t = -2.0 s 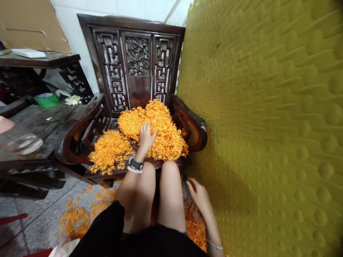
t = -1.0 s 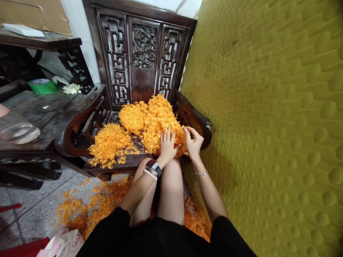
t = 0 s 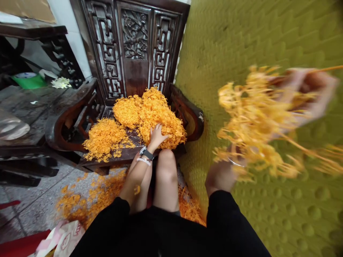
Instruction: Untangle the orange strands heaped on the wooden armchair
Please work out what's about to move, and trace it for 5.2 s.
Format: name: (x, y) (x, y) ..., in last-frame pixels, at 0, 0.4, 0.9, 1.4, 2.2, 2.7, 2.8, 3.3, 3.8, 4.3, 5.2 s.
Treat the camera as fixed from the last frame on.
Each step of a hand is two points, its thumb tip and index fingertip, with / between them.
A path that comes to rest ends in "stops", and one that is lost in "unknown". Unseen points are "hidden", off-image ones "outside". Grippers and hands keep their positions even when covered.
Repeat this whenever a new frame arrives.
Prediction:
orange branching strand bunch: (260, 121) (168, 135) (166, 146) (178, 148) (150, 157) (151, 160) (148, 159) (149, 161) (142, 158) (153, 173) (146, 165)
left hand: (168, 134)/(164, 125) (167, 129)/(166, 122) (147, 144)/(150, 139) (136, 211)/(140, 207) (149, 147)/(151, 138) (134, 133)/(126, 122) (134, 133)/(128, 125) (143, 151)/(143, 136) (127, 132)/(134, 139) (79, 112)/(88, 120) (140, 127)/(142, 135)
right hand: (286, 76)/(255, 85) (184, 110)/(182, 109) (185, 123)/(184, 124) (201, 133)/(200, 135) (163, 139)/(162, 140) (153, 163)/(159, 168) (151, 166)/(151, 161) (150, 149)/(152, 149) (139, 153)/(145, 160) (154, 162)/(156, 167) (147, 154)/(149, 159)

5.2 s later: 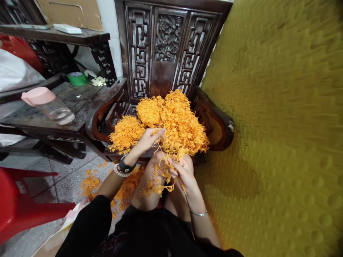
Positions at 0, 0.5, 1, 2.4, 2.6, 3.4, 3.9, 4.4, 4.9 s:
orange branching strand bunch: (166, 168) (165, 178) (170, 171) (172, 171) (170, 175) (160, 160) (167, 166) (166, 161) (162, 193)
left hand: (165, 129)/(165, 137) (127, 107)/(128, 114) (143, 123)/(133, 117) (157, 136)/(159, 128) (178, 150)/(180, 139) (159, 114)/(154, 125) (134, 123)/(131, 128) (160, 135)/(156, 143) (136, 112)/(138, 121)
right hand: (168, 157)/(169, 162) (175, 160)/(178, 167) (181, 151)/(178, 156) (182, 154)/(179, 159) (175, 154)/(173, 160) (166, 159)/(166, 174) (183, 154)/(182, 164) (182, 153)/(178, 161) (170, 169)/(167, 180)

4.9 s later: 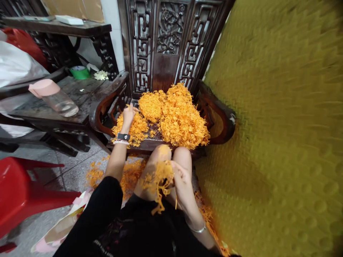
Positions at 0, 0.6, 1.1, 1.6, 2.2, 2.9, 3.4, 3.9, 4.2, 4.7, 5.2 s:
orange branching strand bunch: (162, 180) (163, 155) (160, 153) (159, 167) (164, 155) (159, 157) (160, 165) (163, 165) (160, 174) (157, 175) (165, 154)
left hand: (137, 105)/(140, 115) (144, 112)/(152, 117) (159, 119)/(157, 132) (136, 97)/(134, 107) (137, 112)/(139, 113) (156, 119)/(149, 132) (129, 117)/(128, 120) (163, 136)/(162, 139) (152, 116)/(143, 126) (149, 115)/(144, 124) (138, 123)/(136, 120)
right hand: (170, 159)/(167, 169) (175, 142)/(172, 144) (166, 145)/(161, 142) (169, 155)/(162, 157) (176, 146)/(173, 145) (160, 150)/(155, 156) (164, 151)/(156, 154) (165, 148)/(160, 157) (168, 153)/(163, 168) (163, 155)/(158, 171) (179, 139)/(172, 136)

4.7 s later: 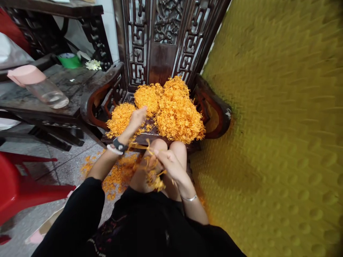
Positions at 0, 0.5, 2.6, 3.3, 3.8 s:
orange branching strand bunch: (153, 168) (162, 147) (156, 157) (188, 153) (181, 146)
left hand: (146, 107)/(141, 117) (135, 117)/(133, 113) unknown
right hand: (159, 148)/(154, 164) (176, 132)/(169, 129) (160, 152)/(162, 169) (202, 142)/(196, 159) (191, 140)/(187, 156)

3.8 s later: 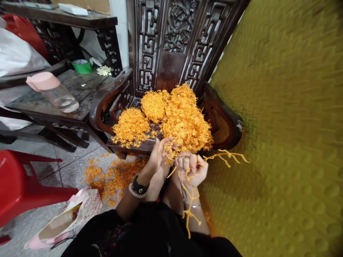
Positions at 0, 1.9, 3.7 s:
orange branching strand bunch: (189, 161) (197, 170) hidden
left hand: (159, 139)/(173, 141) (171, 173)/(172, 172) (112, 148)/(111, 155)
right hand: (201, 155)/(195, 171) (236, 153)/(220, 169) unknown

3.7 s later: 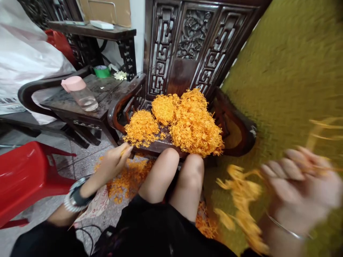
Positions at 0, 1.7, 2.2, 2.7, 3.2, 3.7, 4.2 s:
orange branching strand bunch: hidden (212, 121) (195, 106) (211, 92) (205, 94) (193, 115) (201, 119)
left hand: (128, 145)/(126, 153) (191, 153)/(191, 161) (181, 150)/(181, 161) (173, 167)/(175, 177) (161, 151)/(169, 137) (148, 124)/(147, 123) (160, 123)/(163, 118)

